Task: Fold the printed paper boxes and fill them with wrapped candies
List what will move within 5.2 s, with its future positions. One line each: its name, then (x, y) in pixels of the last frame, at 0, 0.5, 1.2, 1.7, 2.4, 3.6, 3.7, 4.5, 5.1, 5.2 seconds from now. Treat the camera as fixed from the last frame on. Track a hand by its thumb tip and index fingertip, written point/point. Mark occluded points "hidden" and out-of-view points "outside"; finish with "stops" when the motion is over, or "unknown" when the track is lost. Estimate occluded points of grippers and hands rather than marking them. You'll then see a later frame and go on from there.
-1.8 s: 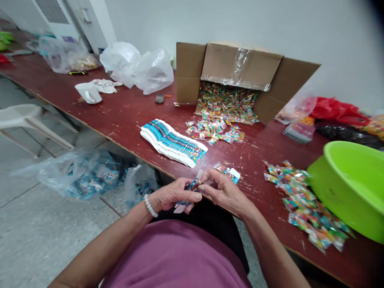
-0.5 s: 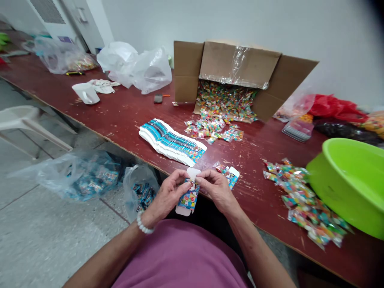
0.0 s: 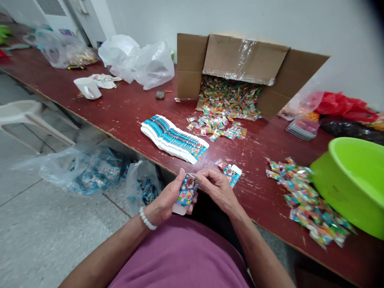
blue printed paper box: (187, 192) (189, 193) (168, 204) (173, 182) (185, 184) (178, 192) (177, 193) hidden hidden hidden
blue printed paper box: (232, 176) (232, 176) (232, 176) (232, 176) (232, 176) (232, 176) (232, 176) (210, 188) (193, 198) (189, 198)
yellow wrapped candy: hidden hidden (214, 138) (209, 145) (186, 176) hidden hidden hidden hidden hidden
left hand: (185, 169)/(197, 188) (189, 174)/(202, 182) (168, 202)/(166, 196) (178, 186)/(173, 181) (191, 195)/(192, 179) (183, 170)/(193, 177) (183, 172)/(192, 175) (143, 162)/(146, 158) (204, 200)/(206, 205) (202, 205)/(201, 208)
right hand: (196, 177)/(195, 181) (196, 178)/(194, 182) (213, 137)/(215, 137) (210, 141)/(212, 144) (188, 172)/(190, 176) (185, 181)/(183, 182) (185, 183)/(182, 183) unknown

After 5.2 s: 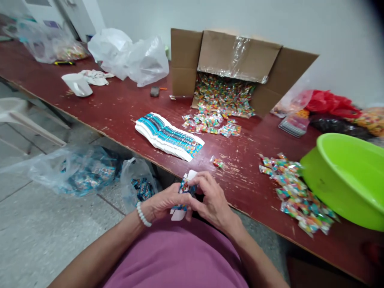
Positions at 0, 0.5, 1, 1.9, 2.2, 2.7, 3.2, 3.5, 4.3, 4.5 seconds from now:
blue printed paper box: (184, 194) (185, 198) (187, 189) (190, 193) (187, 195) (185, 195) (182, 199) (176, 202) (177, 194) (177, 190)
red-orange wrapped candy: (218, 162) (218, 162) (218, 162) (218, 162) (218, 162) (218, 162) (218, 162) (217, 161) (183, 185) hidden
left hand: (197, 201)/(196, 204) (196, 207)/(197, 208) (201, 201)/(195, 200) (192, 183)/(191, 178) (190, 181)/(187, 172) (183, 169)/(197, 174) (186, 174)/(194, 175) (179, 192)/(176, 188) (181, 199)/(186, 190) (182, 192)/(185, 183)
right hand: (189, 193)/(190, 188) (196, 191)/(196, 193) (195, 188)/(198, 182) (197, 176)/(198, 179) (195, 180)/(196, 182) (190, 183)/(191, 183) (190, 186)/(187, 187) (215, 162)/(215, 160) (185, 186)/(182, 184) (193, 176)/(195, 170)

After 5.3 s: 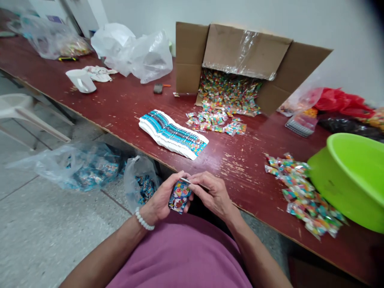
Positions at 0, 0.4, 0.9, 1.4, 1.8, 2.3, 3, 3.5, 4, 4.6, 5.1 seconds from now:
blue printed paper box: (179, 195) (181, 195) (170, 192) hidden hidden hidden hidden hidden hidden hidden hidden
blue printed paper box: (199, 146) (199, 146) (199, 146) (198, 147) (199, 148) (189, 183) (192, 172) (190, 185) (185, 186) (188, 184) (183, 192)
left hand: (184, 171)/(190, 179) (181, 170)/(198, 177) (173, 178)/(178, 171) (143, 170)/(141, 164) (156, 155)/(156, 146) (194, 188)/(206, 187) (195, 175)/(189, 163) (192, 174)/(191, 172) (184, 166)/(197, 180) (187, 165)/(197, 180) (188, 183)/(188, 183)
right hand: (190, 187)/(189, 188) (188, 183)/(187, 187) (182, 191)/(180, 181) (197, 147)/(207, 142) (209, 141)/(214, 142) (199, 163)/(198, 163) (196, 166)/(195, 167) (197, 168)/(199, 169) (195, 173)/(193, 176) (194, 169)/(194, 174) (208, 130)/(205, 124)

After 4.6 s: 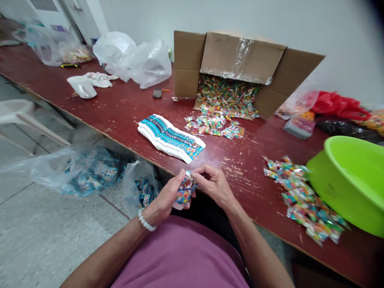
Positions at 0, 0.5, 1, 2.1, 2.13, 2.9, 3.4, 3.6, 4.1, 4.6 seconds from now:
blue printed paper box: (185, 190) (181, 198) (156, 207) (175, 195) (174, 196) (172, 198) hidden hidden hidden hidden
blue printed paper box: (195, 150) (195, 150) (195, 150) (195, 150) (195, 150) (195, 150) (193, 151) (196, 152) (202, 162) (183, 186)
colourful wrapped candy: hidden (204, 130) (211, 136) hidden hidden hidden hidden hidden hidden hidden
left hand: (185, 170)/(195, 185) (186, 188)/(187, 188) (154, 210)/(159, 206) (179, 177)/(184, 181) (178, 175)/(183, 181) (179, 176)/(188, 178) unknown
right hand: (192, 174)/(192, 179) (206, 134)/(203, 128) (211, 134)/(213, 134) (182, 182)/(181, 182) (183, 182)/(181, 182) (181, 189)/(177, 189) (197, 150)/(204, 143) (193, 153)/(204, 148) (210, 148)/(213, 148) (194, 169)/(193, 159)

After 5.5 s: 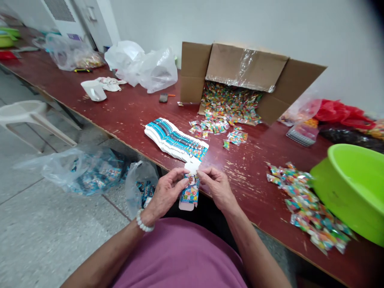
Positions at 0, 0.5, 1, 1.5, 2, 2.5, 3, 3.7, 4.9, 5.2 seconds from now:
blue printed paper box: (190, 190) (183, 197) (187, 195) (189, 197) (187, 196) (186, 211) (171, 212) (180, 209) (181, 204) (179, 203)
green wrapped candy: (226, 144) (226, 144) (226, 144) (226, 144) (226, 144) (227, 144) (221, 152) (188, 197) hidden hidden
left hand: (191, 180)/(190, 175) (186, 174)/(194, 175) (186, 170)/(197, 171) (189, 170)/(202, 173) (188, 170)/(201, 176) (185, 190)/(186, 184) (167, 213)/(168, 202) (180, 219)/(189, 201) (185, 187)/(190, 189) (181, 184)/(188, 188)
right hand: (198, 173)/(198, 175) (193, 180)/(193, 182) (192, 176)/(193, 181) (194, 182)/(194, 185) (193, 185)/(191, 189) (223, 149)/(224, 146) (223, 154)/(219, 153) (194, 197)/(189, 195) (186, 190)/(188, 188) (185, 190)/(185, 187)

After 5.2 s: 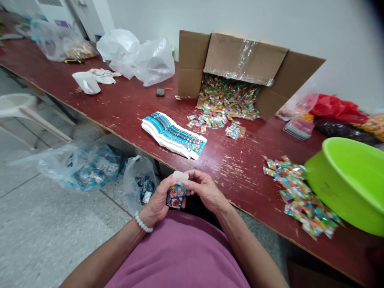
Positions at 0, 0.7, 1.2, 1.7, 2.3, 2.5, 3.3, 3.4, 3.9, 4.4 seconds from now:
blue printed paper box: (177, 194) (176, 190) (179, 192) (176, 188) (156, 188) hidden hidden hidden hidden hidden
blue printed paper box: (197, 146) (197, 146) (197, 146) (197, 146) (197, 146) (197, 146) (200, 148) (200, 148) (201, 174) (194, 172)
left hand: (179, 177)/(186, 181) (180, 171)/(187, 172) (179, 167)/(192, 178) (178, 170)/(184, 170) (159, 179)/(159, 173) (143, 163)/(140, 154) (193, 156)/(190, 143) (192, 156)/(190, 142) (207, 174)/(215, 179) (207, 181)/(205, 180)
right hand: (183, 183)/(183, 180) (186, 183)/(181, 184) (185, 179)/(186, 183) (170, 206)/(177, 173) (172, 203)/(182, 166) (183, 187)/(185, 169) (201, 141)/(209, 140) (203, 141)/(211, 141) (209, 155)/(209, 153) (202, 171)/(197, 164)

